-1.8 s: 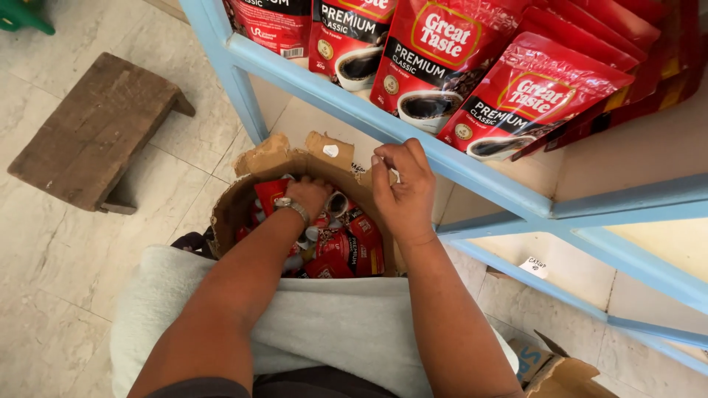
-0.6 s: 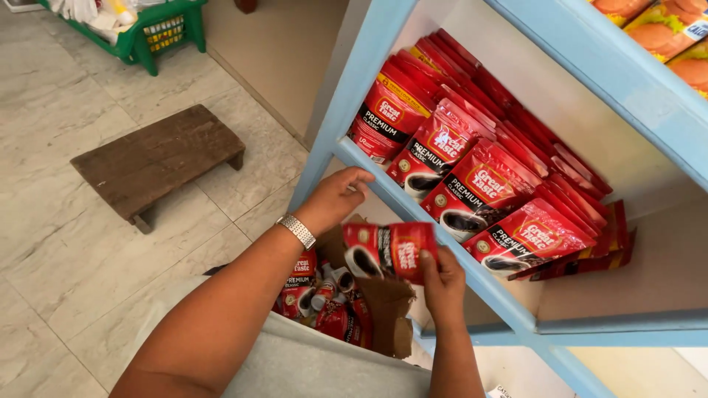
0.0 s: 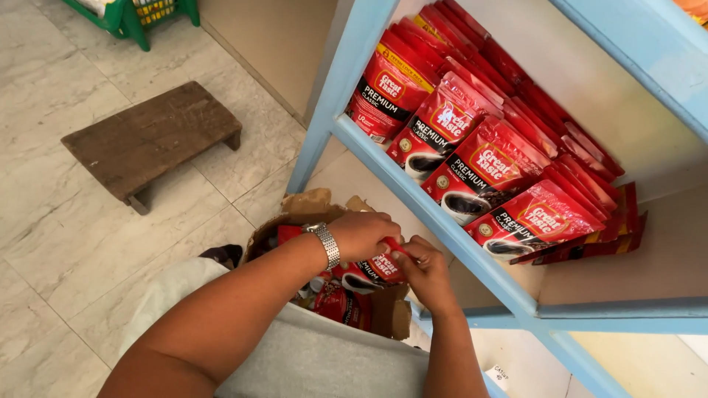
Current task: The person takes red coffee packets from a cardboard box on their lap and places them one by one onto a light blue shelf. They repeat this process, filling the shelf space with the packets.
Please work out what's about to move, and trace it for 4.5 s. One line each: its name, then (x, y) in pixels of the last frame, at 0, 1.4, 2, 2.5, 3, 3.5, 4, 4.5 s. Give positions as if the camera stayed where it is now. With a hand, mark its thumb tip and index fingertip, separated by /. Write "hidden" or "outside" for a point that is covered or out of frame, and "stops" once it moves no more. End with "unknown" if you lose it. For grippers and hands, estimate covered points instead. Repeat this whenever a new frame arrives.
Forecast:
red coffee packet: (374, 268) (391, 262) (398, 261) (396, 261) (396, 264) (412, 263) (420, 260) (423, 251)
left hand: (386, 253)/(395, 244) (388, 248)/(392, 246) (391, 246)/(396, 241) (397, 243)/(402, 240) (396, 245)/(401, 239) (405, 247)/(408, 241) (415, 242)/(414, 238) (406, 213)/(404, 206)
right hand: (393, 254)/(391, 256) (399, 256)/(398, 256) (422, 257)/(422, 257) (428, 258)/(427, 257) (412, 251)/(411, 251) (406, 253)/(409, 250) (432, 259)/(433, 256) (413, 271)/(412, 249)

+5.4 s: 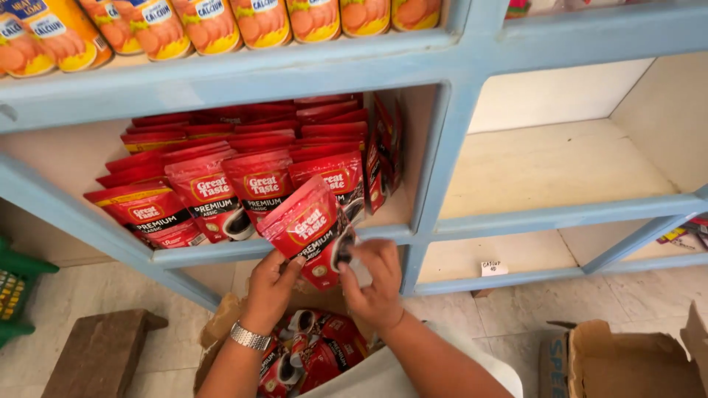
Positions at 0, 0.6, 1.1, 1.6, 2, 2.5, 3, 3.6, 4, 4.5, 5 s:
red coffee packet: (311, 234) (364, 183) (374, 145) (376, 155) (426, 187) stops
pale grey-green towel: (374, 378) (374, 378) (374, 378) (374, 378) (374, 378) (374, 378) outside outside outside outside outside
left hand: (301, 259)/(303, 247) (351, 212)/(347, 207) (372, 184)/(365, 184) (373, 192)/(373, 166) (314, 260)/(320, 247) outside outside outside outside outside outside/(275, 395)
right hand: (344, 262)/(351, 244) (352, 247)/(362, 238) (357, 225)/(375, 204) (361, 221)/(367, 201) (350, 236)/(353, 223) (393, 250)/(396, 245) outside (502, 307)/(516, 308) (454, 259)/(469, 257) outside/(540, 393) outside

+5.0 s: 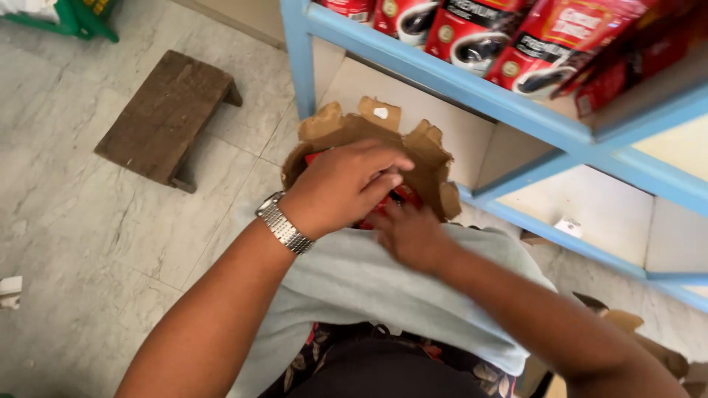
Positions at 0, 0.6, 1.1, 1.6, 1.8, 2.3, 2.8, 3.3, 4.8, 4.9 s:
red coffee packet: hidden (367, 221) (372, 208) (388, 153) (391, 159) (390, 147) (394, 149) (396, 149) (595, 71) (615, 66)
left hand: (395, 179)/(404, 165) (371, 161)/(376, 153) (345, 159)/(349, 150) (383, 164)/(386, 151) (393, 160)/(388, 157) (387, 137)/(389, 133) (384, 142)/(382, 141) (382, 138)/(376, 131) (504, 114)/(504, 101) (517, 108)/(520, 95)
right hand: (377, 239)/(372, 218) (383, 209)/(387, 211) (382, 200)/(373, 201) (403, 161)/(401, 155) (400, 159)/(397, 149) (426, 147)/(424, 146) (425, 146)/(419, 140) (423, 147)/(426, 150) (515, 145)/(489, 128) (516, 149)/(493, 131)

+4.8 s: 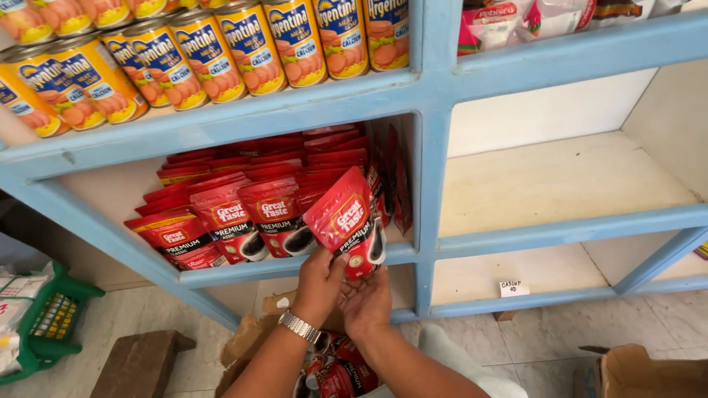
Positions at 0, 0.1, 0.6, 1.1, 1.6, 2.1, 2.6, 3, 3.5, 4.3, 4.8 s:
red coffee packet: (350, 223) (357, 216) (361, 194) (375, 181) (374, 182) (384, 234) stops
red coffee packet: hidden hidden hidden hidden hidden hidden hidden hidden hidden (269, 347) (299, 368)
left hand: (346, 256)/(344, 246) (352, 248)/(350, 238) (360, 228)/(356, 222) (368, 230)/(368, 215) (378, 239)/(377, 221) (300, 336)/(308, 321) outside outside (360, 395)/(368, 387) (260, 359)/(260, 339) (229, 363)/(220, 340)
right hand: (383, 263)/(356, 262) (389, 263)/(362, 262) (395, 242)/(388, 229) (371, 228)/(374, 219) (381, 224)/(385, 213) (358, 263)/(375, 238) (342, 296)/(345, 283) (339, 296)/(338, 285) (340, 314)/(340, 302) outside/(272, 341) (310, 335)/(305, 323)

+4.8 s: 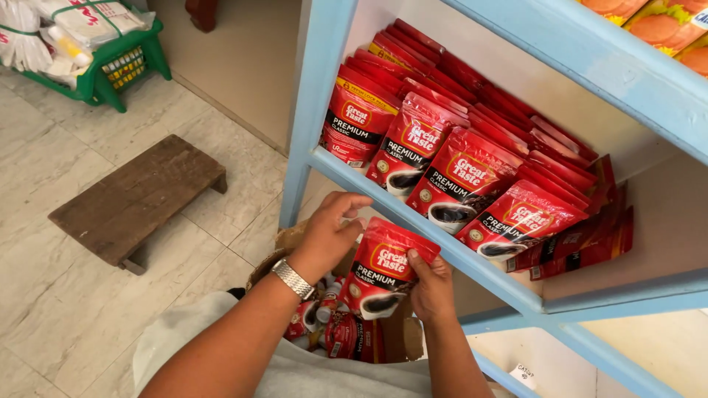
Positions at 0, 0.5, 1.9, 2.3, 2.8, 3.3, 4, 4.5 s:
red coffee packet: (384, 269) (394, 265) (420, 276) (429, 273) (437, 261) (542, 225) (524, 189) (520, 198)
left hand: (359, 225)/(368, 202) (386, 245)/(391, 235) (399, 254)/(390, 254) (403, 280)/(402, 262) (420, 269)/(428, 250) (518, 240)/(523, 222) (515, 246)/(526, 220) (498, 262)/(513, 224)
right hand: (412, 252)/(411, 241) (423, 259)/(420, 252) (444, 265)/(445, 271) (459, 265)/(461, 263) (483, 267)/(501, 262) (469, 269)/(490, 263) (477, 253)/(508, 247) (477, 252)/(508, 248)

